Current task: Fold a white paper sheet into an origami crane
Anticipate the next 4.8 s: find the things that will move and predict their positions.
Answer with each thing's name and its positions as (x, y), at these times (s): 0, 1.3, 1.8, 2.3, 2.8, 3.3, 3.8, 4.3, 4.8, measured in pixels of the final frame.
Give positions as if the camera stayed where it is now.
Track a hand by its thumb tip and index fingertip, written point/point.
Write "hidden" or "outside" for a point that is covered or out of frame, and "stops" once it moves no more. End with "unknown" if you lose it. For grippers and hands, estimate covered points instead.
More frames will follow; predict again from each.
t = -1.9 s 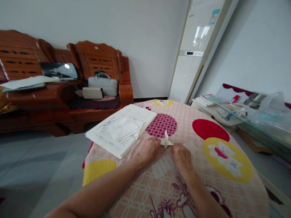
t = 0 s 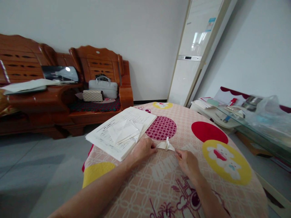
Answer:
left hand: (156, 150)/(154, 151) (159, 145)/(158, 149) (160, 147)/(158, 151) (162, 146)/(157, 148) (161, 148)/(159, 148) (160, 148)/(158, 150) (159, 148)/(159, 150) (159, 149)/(158, 151) (162, 146)/(159, 146)
right hand: (176, 153)/(175, 153) (173, 147)/(173, 154) (170, 149)/(171, 156) (172, 150)/(174, 154) (172, 151)/(174, 155) (172, 151)/(173, 154) (172, 151)/(173, 154) (172, 151)/(173, 154) (178, 148)/(177, 150)

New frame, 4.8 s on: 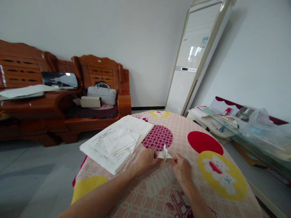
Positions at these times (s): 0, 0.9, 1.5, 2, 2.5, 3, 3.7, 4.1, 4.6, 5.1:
white origami crane: (165, 154) (163, 155) (181, 131) (181, 125) (183, 127) stops
white square paper sheet with print: (122, 141) (122, 141) (122, 141) (122, 141) (122, 141) (122, 141) (122, 141) (122, 141) (123, 142) (149, 154)
left hand: (158, 158)/(155, 158) (145, 152)/(150, 149) (147, 152)/(150, 152) (147, 153)/(150, 153) (147, 152)/(150, 152) (148, 151)/(150, 151) (143, 145)/(144, 147) (129, 144)/(130, 138) (127, 140)/(127, 140) (150, 143)/(148, 148)
right hand: (174, 159)/(174, 162) (168, 156)/(168, 159) (185, 131)/(186, 134) (184, 126)/(184, 127) (178, 144)/(177, 146) (172, 160)/(171, 165) (172, 161)/(172, 167) (171, 162)/(173, 168) (171, 163)/(173, 169) (175, 157)/(172, 159)

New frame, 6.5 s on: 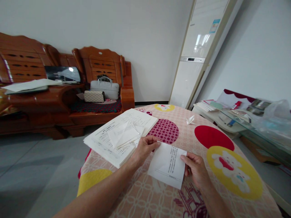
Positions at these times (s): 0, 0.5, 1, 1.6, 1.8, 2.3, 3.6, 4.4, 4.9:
white square paper sheet with print: (167, 164) (176, 159) (176, 157) (175, 157) (174, 156) stops
left hand: (161, 143)/(159, 146) (167, 171)/(173, 155) (167, 164)/(172, 167) (164, 158)/(166, 159) (164, 156)/(167, 149) (163, 155)/(165, 146) (160, 156)/(165, 145) (159, 153)/(163, 142) (159, 152)/(163, 144)
right hand: (181, 157)/(181, 162) (184, 156)/(185, 158) (190, 156)/(189, 155) (187, 168)/(189, 172) (188, 167)/(190, 171) stops

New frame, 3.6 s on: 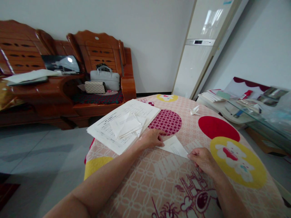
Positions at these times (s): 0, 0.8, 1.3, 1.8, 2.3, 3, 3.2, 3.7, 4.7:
left hand: (162, 145)/(167, 135) (161, 142)/(165, 132) (161, 142)/(165, 134) (162, 142)/(166, 138) (166, 147)/(170, 149) (183, 180)/(180, 150) stops
right hand: (189, 155)/(191, 160) (189, 155)/(191, 160) (189, 155)/(191, 160) (189, 155)/(191, 160) (189, 155)/(191, 161) (189, 155)/(192, 161) (189, 155)/(192, 161) (189, 155)/(192, 162) (191, 152)/(190, 154)

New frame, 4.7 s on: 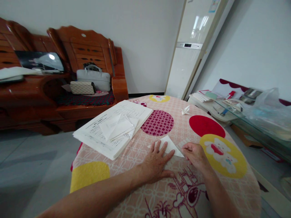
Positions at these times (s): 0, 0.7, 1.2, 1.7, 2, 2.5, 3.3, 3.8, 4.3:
white square paper sheet with print: (169, 146) (169, 146) (167, 145) (163, 146) (165, 145) (168, 150) (176, 145) (177, 145) (171, 156)
right hand: (182, 150)/(182, 153) (186, 155)/(186, 156) (175, 152)/(175, 152) (175, 152)/(174, 152) (173, 150)/(174, 145) (176, 146)/(178, 148) (182, 146)/(181, 143) (183, 146)/(181, 142) (175, 152)/(177, 156)

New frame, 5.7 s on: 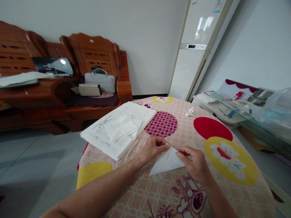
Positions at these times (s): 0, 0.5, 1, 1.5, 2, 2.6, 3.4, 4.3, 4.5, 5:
right hand: (178, 153)/(175, 152) (178, 154)/(172, 149) (178, 156)/(171, 148) (178, 156)/(169, 148) (178, 155)/(169, 148) (178, 155)/(169, 148) (178, 156)/(168, 148) (178, 156)/(172, 152) (178, 155)/(174, 150) (176, 154)/(174, 150)

